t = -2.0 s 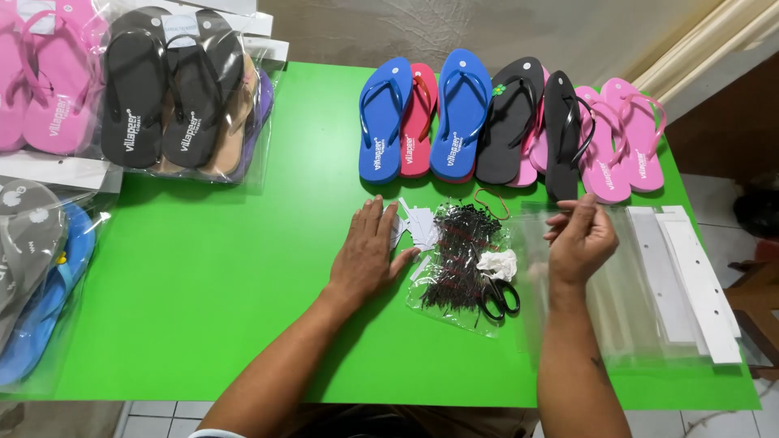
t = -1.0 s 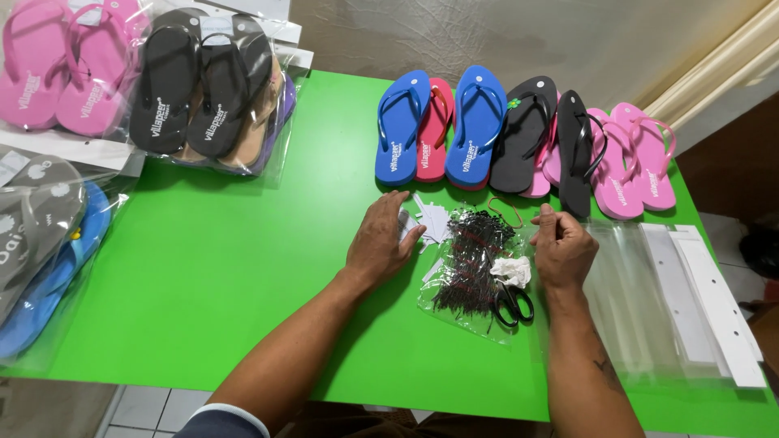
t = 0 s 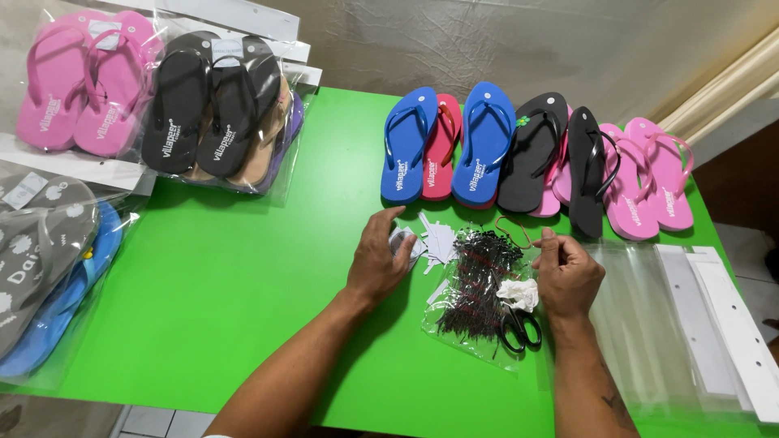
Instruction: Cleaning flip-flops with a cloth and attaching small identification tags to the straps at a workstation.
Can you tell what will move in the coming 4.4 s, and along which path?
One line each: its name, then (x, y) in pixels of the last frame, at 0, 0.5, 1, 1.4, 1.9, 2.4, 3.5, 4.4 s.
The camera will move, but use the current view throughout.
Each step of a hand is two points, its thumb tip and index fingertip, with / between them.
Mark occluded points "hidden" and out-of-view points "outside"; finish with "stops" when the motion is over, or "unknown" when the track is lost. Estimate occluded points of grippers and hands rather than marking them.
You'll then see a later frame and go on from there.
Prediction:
blue flip-flop: (408, 145) (408, 145) (409, 145) (395, 152) (440, 189) (471, 206) (437, 220) (447, 169)
crumpled white cloth: (517, 294) (517, 294) (537, 276) (559, 272) (511, 217) (517, 224) (496, 222) hidden
left hand: (410, 238)/(401, 209) (383, 212)/(371, 196) (434, 190)/(383, 165) (400, 199)/(359, 166) (429, 217)/(379, 166) (462, 259)/(426, 212) (437, 181)/(447, 168) (420, 169)/(438, 116)
right hand: (547, 227)/(536, 245) (516, 304)/(533, 296) (554, 254)/(556, 264) (586, 233)/(563, 238) (505, 167)/(498, 175) (504, 161)/(509, 194) (457, 196)/(451, 209) (465, 204)/(482, 210)

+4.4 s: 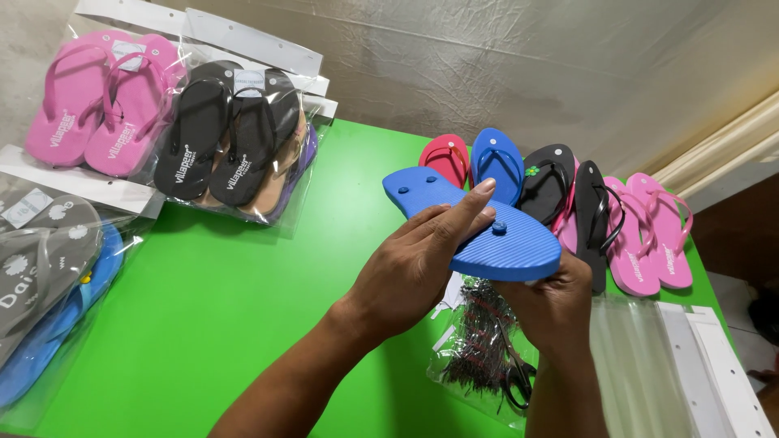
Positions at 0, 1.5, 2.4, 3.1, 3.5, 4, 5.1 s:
blue flip-flop: (469, 225) (441, 281) (438, 275) (416, 254) (408, 243) (420, 219) (427, 232)
crumpled white cloth: hidden (551, 284) (470, 248) (450, 263) (485, 242) (497, 243) (444, 279)
left hand: (450, 234)/(480, 193) (463, 245)/(455, 240) (458, 237)/(449, 225) (409, 194)/(412, 194) (402, 178)/(400, 179) (397, 168)/(403, 179) (424, 197)/(415, 231)
right hand: (487, 265)/(504, 273) (613, 233)/(548, 280) (473, 245)/(464, 278) (453, 264)/(453, 283) (497, 243)/(485, 256) (501, 237)/(502, 235) (453, 265)/(445, 291)

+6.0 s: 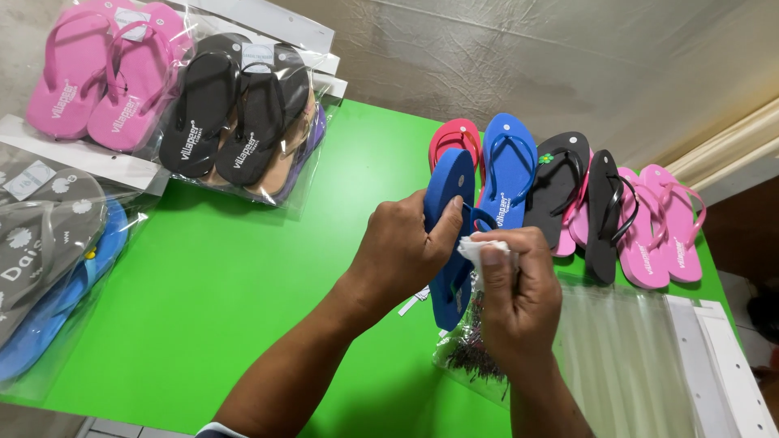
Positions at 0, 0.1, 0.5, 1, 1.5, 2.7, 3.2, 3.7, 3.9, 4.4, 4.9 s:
blue flip-flop: (452, 238) (445, 232) (408, 200) (409, 200) (459, 274) (438, 225) (407, 203) (363, 249) (363, 269) (405, 274) (440, 310)
crumpled white cloth: (483, 252) (474, 260) (467, 255) (451, 275) (492, 258) (488, 259) (471, 275) (541, 256) (574, 268) (555, 263) (543, 261)
left hand: (460, 203)/(442, 230) (454, 196)/(438, 230) (391, 151)/(380, 196) (387, 147)/(372, 193) (480, 220)/(456, 244) (413, 159)/(411, 190) (385, 141)/(388, 165) (381, 190)/(374, 200) (383, 210)/(348, 224) (438, 216)/(435, 215) (482, 226)/(483, 233)
right hand: (491, 250)/(479, 244) (454, 261)/(458, 251) (446, 257)/(449, 250) (439, 268)/(441, 261) (506, 236)/(490, 240) (475, 267)/(491, 257) (457, 283)/(467, 274) (534, 244)/(529, 250) (534, 252)/(557, 275) (542, 241)/(541, 246) (514, 237)/(503, 263)

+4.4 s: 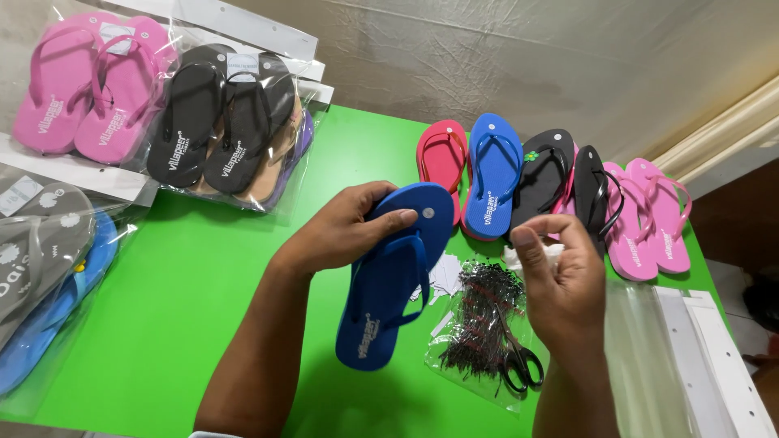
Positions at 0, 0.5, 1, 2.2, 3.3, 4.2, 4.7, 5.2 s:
blue flip-flop: (389, 274) (425, 308) (425, 312) (421, 315) (427, 291) (417, 259) (380, 235) (358, 219)
crumpled white cloth: (536, 257) (523, 255) (517, 257) (494, 234) (494, 241) (455, 257) (414, 291) (412, 328)
left hand: (419, 215)/(417, 214) (461, 223)/(464, 229) (464, 222)/(464, 227) (464, 214)/(464, 213) (441, 191)/(444, 193) (415, 175)/(413, 177) (369, 150)/(374, 151) (337, 136)/(346, 140)
right hand: (521, 235)/(522, 241) (494, 233)/(486, 259) (478, 237)/(482, 270) (462, 235)/(500, 208) (468, 237)/(482, 233) (453, 266)/(451, 247) (411, 303)/(401, 280) (413, 340)/(396, 333)

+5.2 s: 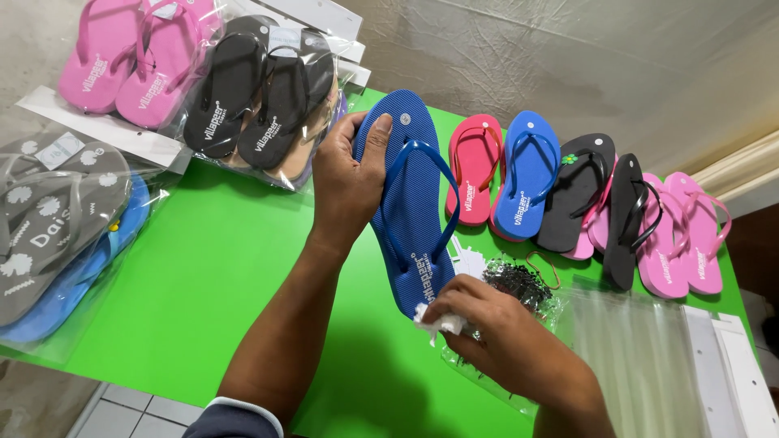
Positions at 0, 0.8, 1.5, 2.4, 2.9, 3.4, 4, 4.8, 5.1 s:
blue flip-flop: (408, 204) (415, 219) (443, 260) (356, 261) (348, 262) stops
crumpled white cloth: (439, 320) (507, 289) hidden (547, 270) (567, 260) (639, 268) (630, 262) (582, 190) (571, 174)
left hand: (387, 118)/(392, 124) (393, 125)/(399, 131) (447, 162)/(448, 163) (383, 199)/(368, 179) (382, 182)/(366, 163) (486, 268)/(479, 247) (484, 283)/(487, 279) stops
right hand: (440, 332)/(423, 324) (526, 276)/(512, 287) (482, 256)/(501, 288) (544, 241)/(541, 275) (558, 237)/(550, 268) (625, 230)/(601, 256) (601, 227)/(595, 237) (544, 183)/(558, 193) (563, 167)/(568, 173)

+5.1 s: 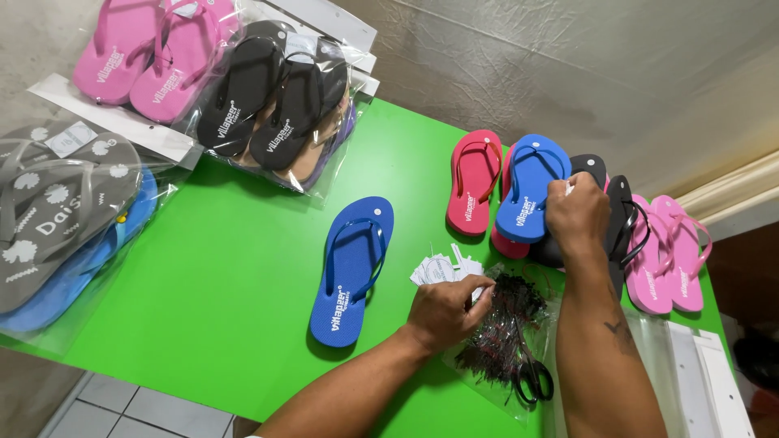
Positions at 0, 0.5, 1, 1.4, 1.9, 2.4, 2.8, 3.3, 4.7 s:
blue flip-flop: (532, 189) (540, 253) (541, 242) (569, 201) (539, 212) (560, 226) (507, 239) (517, 262) (492, 227)
crumpled white cloth: (570, 190) (612, 270) (614, 273) (634, 273) (602, 275) (589, 265) (624, 253) (590, 235) hidden
left hand: (489, 290)/(489, 288) (475, 276)/(482, 271) (498, 199)/(510, 178) (546, 227)/(558, 174) (524, 224)/(566, 200) (550, 242)/(575, 205) (523, 205)/(517, 190) (539, 235)/(533, 218) (505, 198)/(493, 192)
right hand: (562, 183)/(566, 189) (586, 253)/(588, 265) (592, 261)/(591, 271) (600, 256)/(601, 233) (556, 257)/(568, 233) (549, 255)/(566, 256) (609, 259)/(603, 224) (582, 233)/(589, 210) (536, 226)/(519, 261)

